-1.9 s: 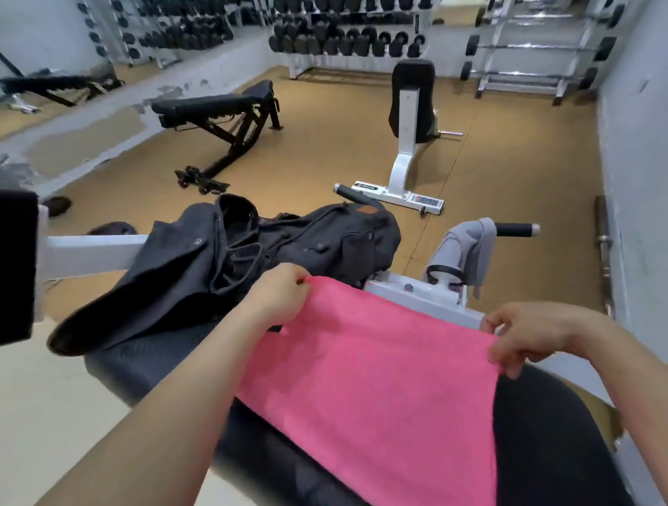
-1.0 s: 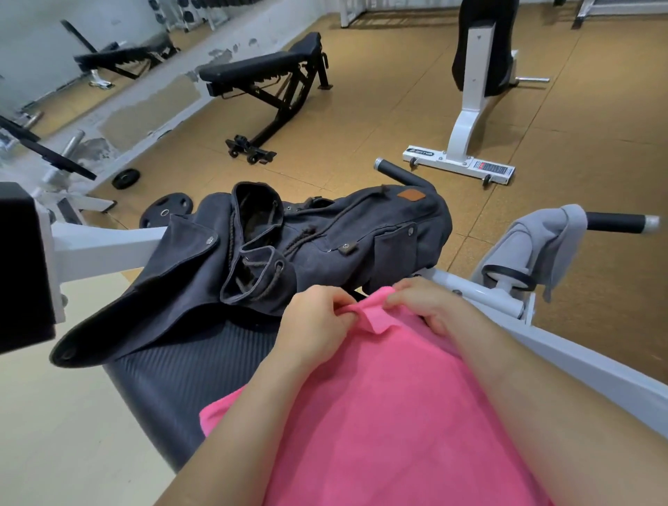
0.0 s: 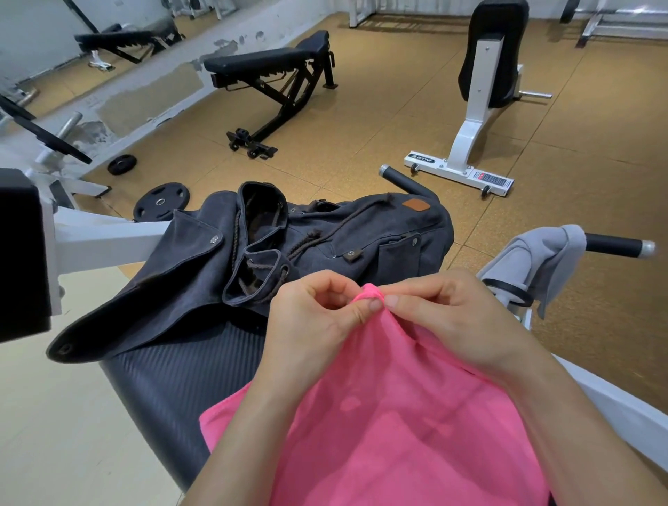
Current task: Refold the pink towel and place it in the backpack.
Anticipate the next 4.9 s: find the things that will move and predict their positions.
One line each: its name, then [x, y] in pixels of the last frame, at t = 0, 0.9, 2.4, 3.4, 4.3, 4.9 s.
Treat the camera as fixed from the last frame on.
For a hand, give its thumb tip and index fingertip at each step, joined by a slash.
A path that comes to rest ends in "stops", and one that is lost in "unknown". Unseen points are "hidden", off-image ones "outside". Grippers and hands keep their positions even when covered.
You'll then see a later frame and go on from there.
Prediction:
pink towel: [391, 412] [408, 386] [488, 446] outside [329, 464] [342, 470]
left hand: [384, 300]/[366, 303] [297, 376]/[244, 370] [295, 335]/[309, 317] outside [470, 438]/[484, 465] [558, 483]/[534, 464]
right hand: [379, 300]/[360, 292] [452, 193]/[421, 189] outside outside [507, 439]/[512, 423] [552, 465]/[565, 462]

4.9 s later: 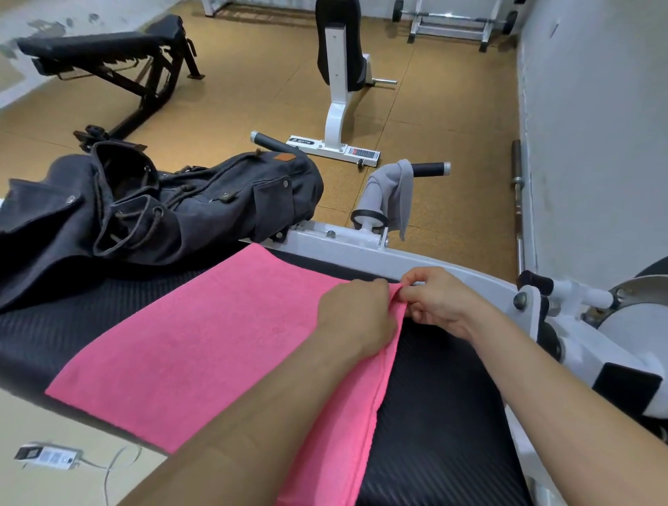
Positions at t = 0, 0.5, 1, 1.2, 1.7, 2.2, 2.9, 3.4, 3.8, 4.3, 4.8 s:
pink towel: [245, 349] [257, 350] [253, 361] [252, 357] [237, 360] [229, 321] [203, 327] [203, 323] [173, 336] [165, 370] [141, 391]
left hand: [393, 300]/[380, 296] [411, 327]/[401, 312] [377, 387]/[378, 348] [359, 415]/[362, 375] [277, 469]/[286, 458] [124, 345]/[124, 311] [81, 327]/[85, 308] [82, 328]/[94, 314] [139, 423]/[157, 379] [55, 501]/[79, 472] [82, 445]/[43, 443]
right hand: [395, 300]/[400, 292] [386, 278]/[390, 298] [397, 303]/[398, 294] [397, 306]/[394, 303] [391, 298]/[389, 281] [306, 206]/[305, 209] [261, 234]/[266, 240] [246, 231]/[259, 225] [177, 334]/[166, 300] [234, 293]/[247, 262] [203, 299]/[207, 253]

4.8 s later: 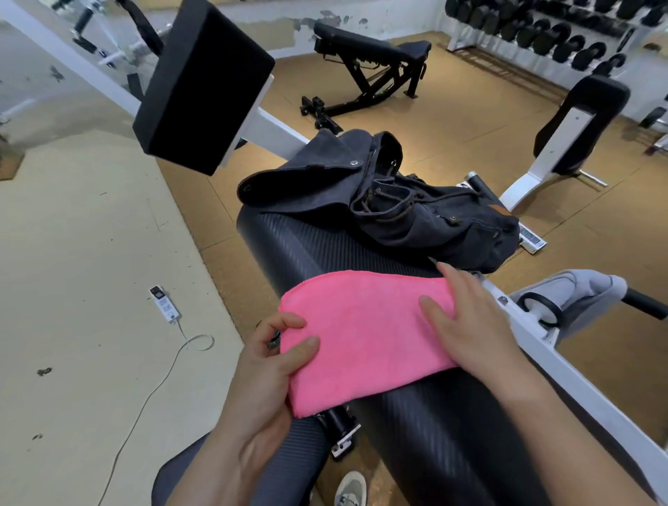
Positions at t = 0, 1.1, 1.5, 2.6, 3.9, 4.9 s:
pink towel: [365, 334] [413, 300] [412, 318] [409, 374] [406, 359] [458, 152]
left hand: [323, 344]/[305, 324] [414, 369]/[407, 311] [375, 374]/[400, 336] [363, 416]/[390, 388] [365, 372]/[381, 336] [344, 211]/[347, 167]
right hand: [424, 295]/[438, 260] [423, 295]/[391, 281] [449, 325]/[427, 310] [441, 436]/[418, 381] [427, 379]/[430, 345] [451, 165]/[442, 144]

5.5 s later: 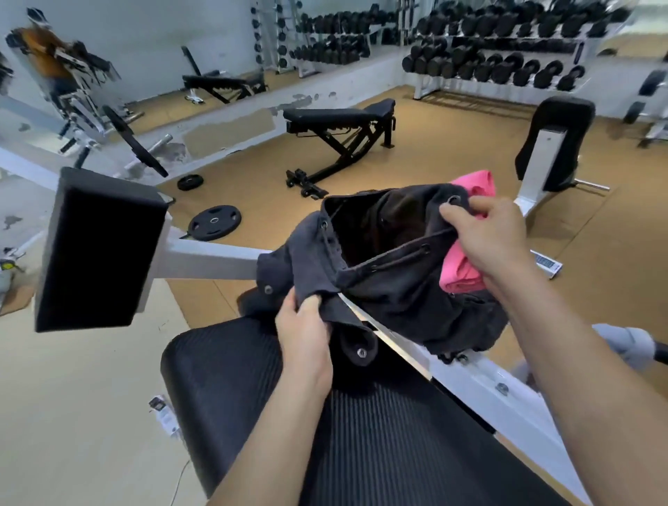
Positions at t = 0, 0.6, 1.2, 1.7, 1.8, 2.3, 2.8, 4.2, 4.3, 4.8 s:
pink towel: [462, 256] [514, 284] [498, 290] [510, 367] [518, 360] [382, 281] [361, 233] [374, 260] [380, 257] [364, 269]
dark gray canvas backpack: [381, 266] [391, 310] [366, 322] [363, 287] [358, 300] [374, 313] [367, 315] [383, 311] [386, 308] [379, 313]
left hand: [331, 298]/[329, 275] [349, 232]/[338, 239] [326, 248]/[331, 228] [465, 329]/[433, 306] [439, 362]/[449, 329] [369, 303]/[398, 312] [352, 211]/[380, 190] [386, 293]/[382, 288] [388, 289]/[384, 284] [361, 295]/[357, 288]
right hand: [443, 204]/[453, 230] [480, 286]/[485, 307] [467, 307]/[487, 331] [480, 320]/[500, 346] [478, 311]/[491, 331] [400, 306]/[393, 281] [381, 255]/[378, 245] [460, 246]/[446, 249] [455, 243]/[442, 250] [439, 233]/[426, 258]

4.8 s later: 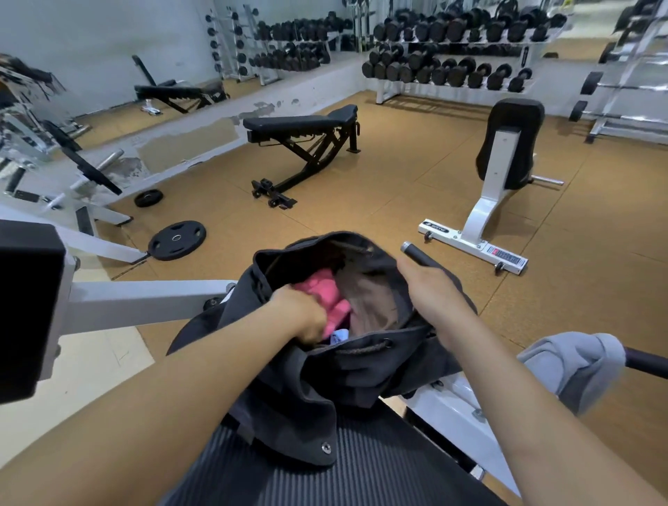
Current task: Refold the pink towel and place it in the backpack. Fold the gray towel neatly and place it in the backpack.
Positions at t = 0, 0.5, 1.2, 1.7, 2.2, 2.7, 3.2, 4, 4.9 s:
pink towel: [324, 294] [303, 295] stops
dark gray canvas backpack: [339, 349] [315, 337] [331, 348] [324, 342] [333, 350] stops
left hand: [321, 326]/[318, 315] [356, 379]/[315, 404] [291, 244]/[312, 222] [288, 299]/[304, 295] outside outside unknown
right hand: [397, 255]/[386, 282] [388, 294]/[382, 313] [344, 389]/[355, 374] [360, 374]/[358, 347] [338, 469]/[325, 473] unknown

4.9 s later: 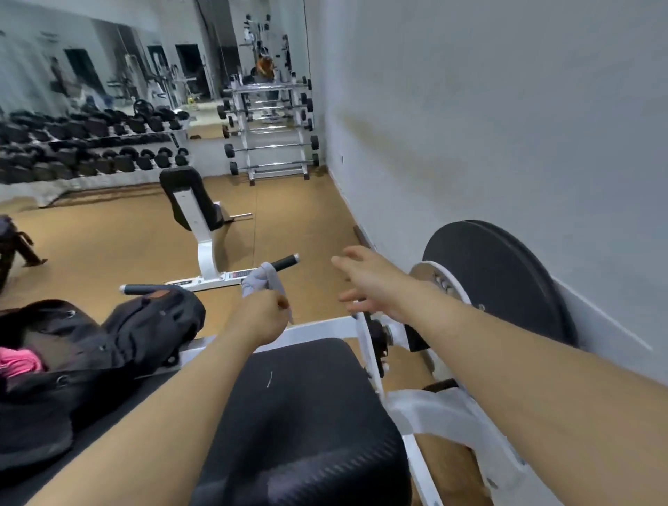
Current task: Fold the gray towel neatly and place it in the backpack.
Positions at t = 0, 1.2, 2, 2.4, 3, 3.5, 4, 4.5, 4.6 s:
gray towel: [263, 280] [273, 264] [269, 410] outside outside hidden outside outside outside
left hand: [277, 306]/[287, 302] [262, 255]/[262, 240] [164, 405]/[200, 410] outside unknown
right hand: [331, 257]/[340, 251] [255, 272]/[274, 249] [266, 377]/[253, 374] outside unknown

